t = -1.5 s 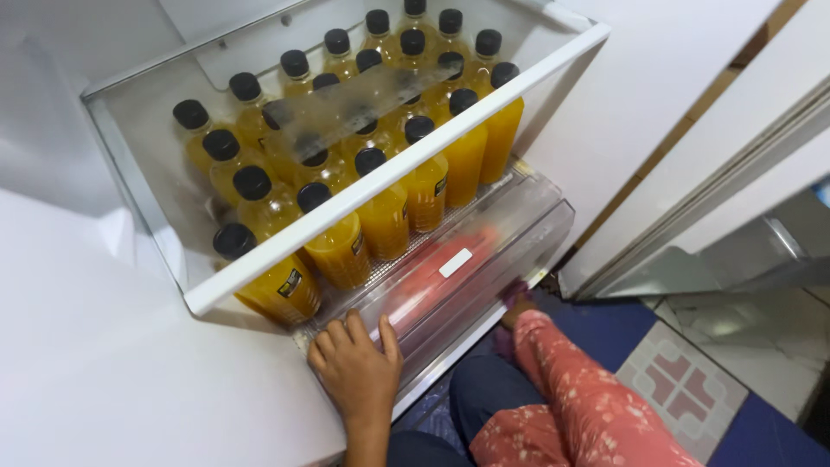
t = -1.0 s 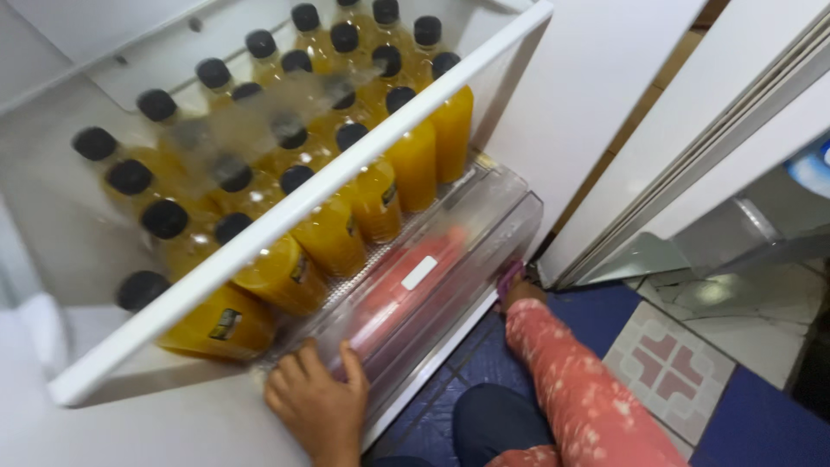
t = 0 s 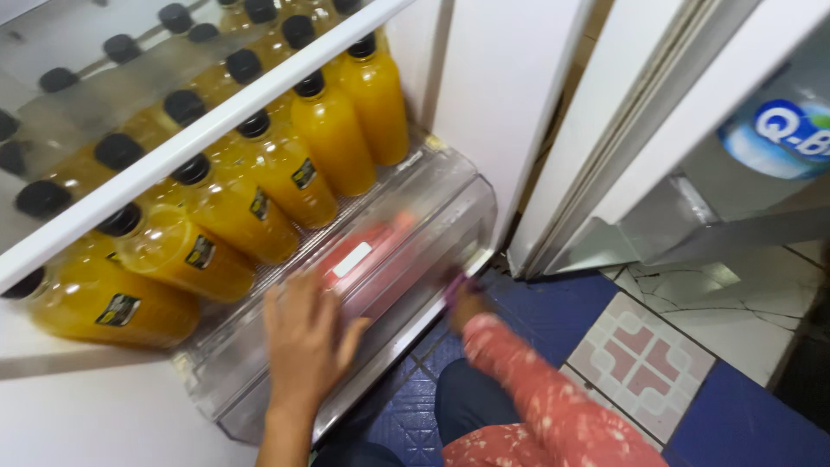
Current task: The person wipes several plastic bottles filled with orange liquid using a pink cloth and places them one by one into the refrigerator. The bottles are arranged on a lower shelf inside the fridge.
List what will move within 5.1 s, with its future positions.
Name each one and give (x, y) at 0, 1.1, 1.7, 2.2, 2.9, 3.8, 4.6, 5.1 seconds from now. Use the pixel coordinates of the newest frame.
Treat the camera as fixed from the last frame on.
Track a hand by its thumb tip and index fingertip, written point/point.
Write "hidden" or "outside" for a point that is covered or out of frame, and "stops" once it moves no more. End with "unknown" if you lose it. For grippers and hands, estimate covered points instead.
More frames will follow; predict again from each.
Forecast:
pink and purple cloth: (458, 288) (471, 284) (470, 290) (476, 295) (474, 292) (449, 289) (371, 371) (375, 352)
left hand: (363, 320)/(329, 290) (395, 290)/(366, 249) (395, 290)/(364, 247) (396, 290)/(364, 248) (397, 293)/(363, 252) (400, 293)/(366, 250) (331, 333)/(299, 305) outside/(254, 466)
right hand: (454, 300)/(463, 266) (469, 277)/(472, 253) (469, 277)/(475, 248) (471, 286)/(477, 250) (462, 268)/(461, 268) (449, 305)/(461, 263) (382, 393)/(380, 351) (402, 354)/(378, 327)

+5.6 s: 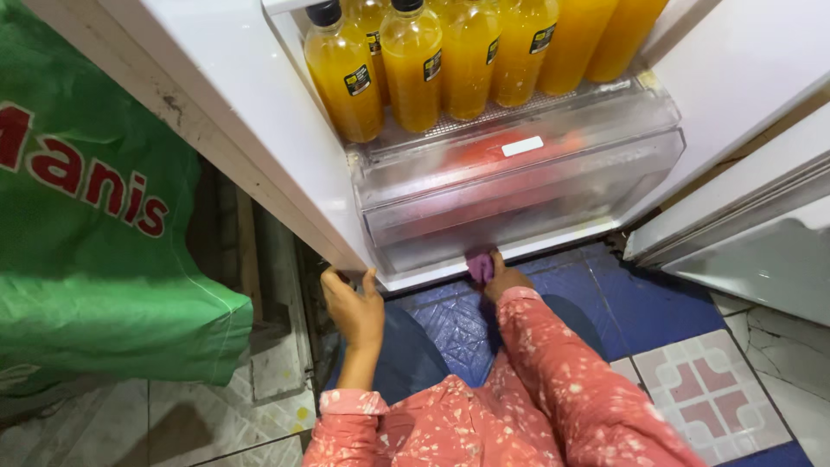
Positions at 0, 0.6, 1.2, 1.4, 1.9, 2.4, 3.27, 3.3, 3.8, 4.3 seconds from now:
pink and purple cloth: (480, 266) (441, 286) (575, 245) (493, 274) (495, 293) (477, 328) (421, 283) (433, 283) (401, 295) (406, 293)
left hand: (373, 270)/(339, 268) (374, 269)/(340, 273) (370, 279)/(337, 285) (371, 278)/(337, 280) (440, 325)/(437, 319) (436, 323)/(438, 303) (349, 273)/(329, 258) (347, 273)/(330, 259) (343, 270)/(335, 266) (348, 270)/(340, 266)
right hand: (478, 287)/(491, 250) (454, 300)/(464, 270) (554, 254)/(578, 231) (517, 266)/(536, 241) (478, 287)/(481, 251) (518, 299)/(506, 268) (430, 288)/(426, 281) (441, 285)/(438, 278) (407, 298)/(407, 286) (419, 303)/(410, 285)

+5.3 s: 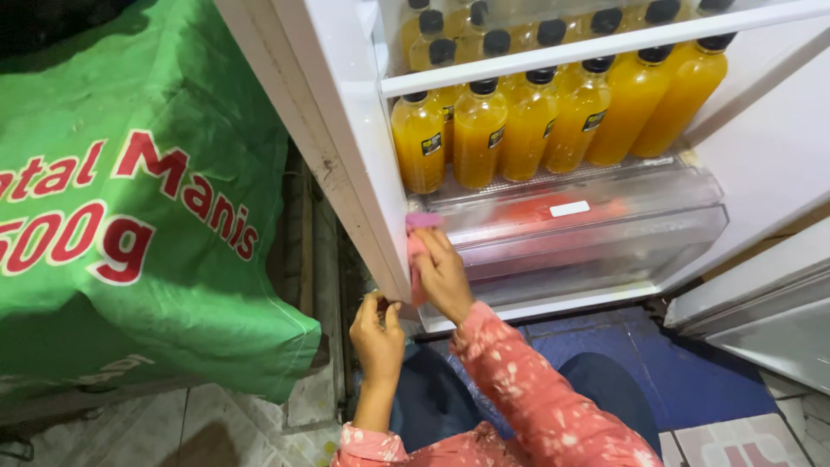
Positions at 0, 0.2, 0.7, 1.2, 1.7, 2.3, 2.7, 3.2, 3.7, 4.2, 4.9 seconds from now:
pink and purple cloth: (418, 244) (432, 299) (498, 239) (641, 230) (672, 305) (431, 302) (562, 301) (626, 294) (505, 292) (511, 247) (567, 238)
clear plastic crisper drawer: (568, 252) (568, 252) (568, 252) (560, 258) (570, 286) (570, 277) (567, 287) (567, 289) (579, 283) (588, 256) (549, 242)
left hand: (393, 304)/(387, 296) (393, 303)/(386, 296) (393, 303)/(383, 297) (469, 261)/(472, 267) (476, 331)/(476, 325) (476, 335)/(477, 328) (476, 329)/(479, 325) (479, 328)/(483, 326) (479, 326)/(480, 311) (473, 276)/(479, 275) (438, 293)/(438, 293)
right hand: (421, 258)/(415, 235) (439, 306)/(428, 286) (506, 251)/(512, 219) (657, 228)/(661, 221) (693, 294)/(703, 281) (429, 290)/(439, 304) (579, 280)/(572, 273) (578, 300)/(589, 286) (510, 312)/(517, 279) (522, 258)/(530, 227) (593, 234)/(588, 221)

